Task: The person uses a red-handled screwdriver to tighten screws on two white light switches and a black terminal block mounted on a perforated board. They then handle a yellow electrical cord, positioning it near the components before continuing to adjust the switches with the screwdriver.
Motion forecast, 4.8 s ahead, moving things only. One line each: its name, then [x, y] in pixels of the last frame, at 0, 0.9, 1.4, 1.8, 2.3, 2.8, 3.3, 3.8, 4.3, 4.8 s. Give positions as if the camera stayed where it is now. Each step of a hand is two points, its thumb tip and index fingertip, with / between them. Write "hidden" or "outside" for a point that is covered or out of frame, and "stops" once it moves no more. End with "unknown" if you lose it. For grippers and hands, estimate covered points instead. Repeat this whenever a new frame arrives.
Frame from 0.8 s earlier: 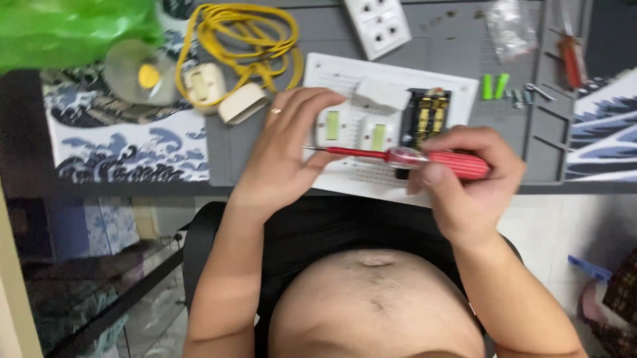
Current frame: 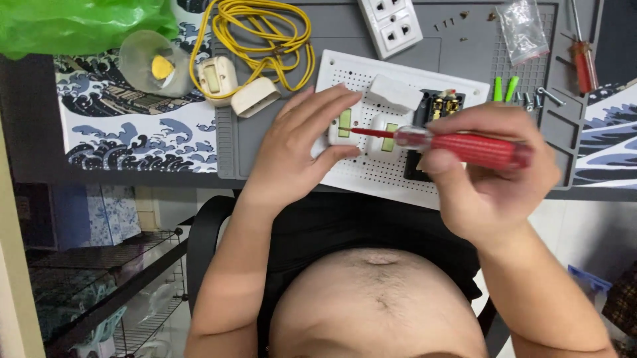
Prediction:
red-handled tester screwdriver: [430, 140] [361, 113] [359, 112] [364, 100] [352, 95] [341, 114] [348, 110] [340, 120] [385, 108] [409, 111]
left hand: [359, 149]/[358, 96] [362, 149]/[319, 64] [361, 151]/[320, 65] [363, 150]/[318, 66] [360, 146]/[322, 64] [362, 148]/[329, 66] stops
right hand: [432, 154]/[445, 124] [330, 118]/[348, 85] [330, 112]/[343, 73] [358, 106]/[376, 75] [330, 94]/[408, 83] [369, 98]/[398, 92] [369, 93]/[400, 95] [401, 91]/[396, 115] [394, 93]/[396, 96] [381, 105]/[440, 113]

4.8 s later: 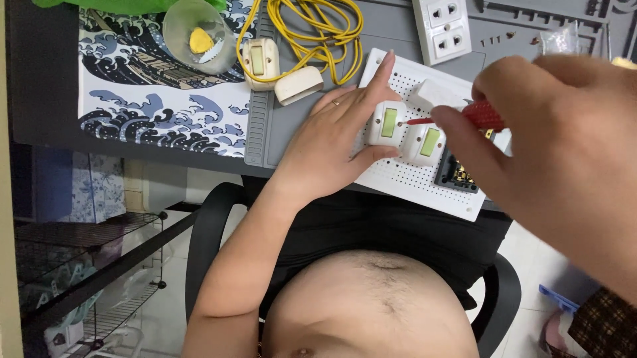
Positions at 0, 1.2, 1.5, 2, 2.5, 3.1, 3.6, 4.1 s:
red-handled tester screwdriver: [468, 116] [448, 113] [427, 121] [415, 127] [484, 101] [479, 96] [463, 97] [439, 110]
right hand: [439, 107]/[501, 122] [434, 107]/[511, 108] [421, 104]/[512, 120] [442, 108]/[447, 107] [437, 117]/[455, 117] [478, 107]/[431, 117] [459, 101]/[431, 120] [451, 114]/[441, 126]

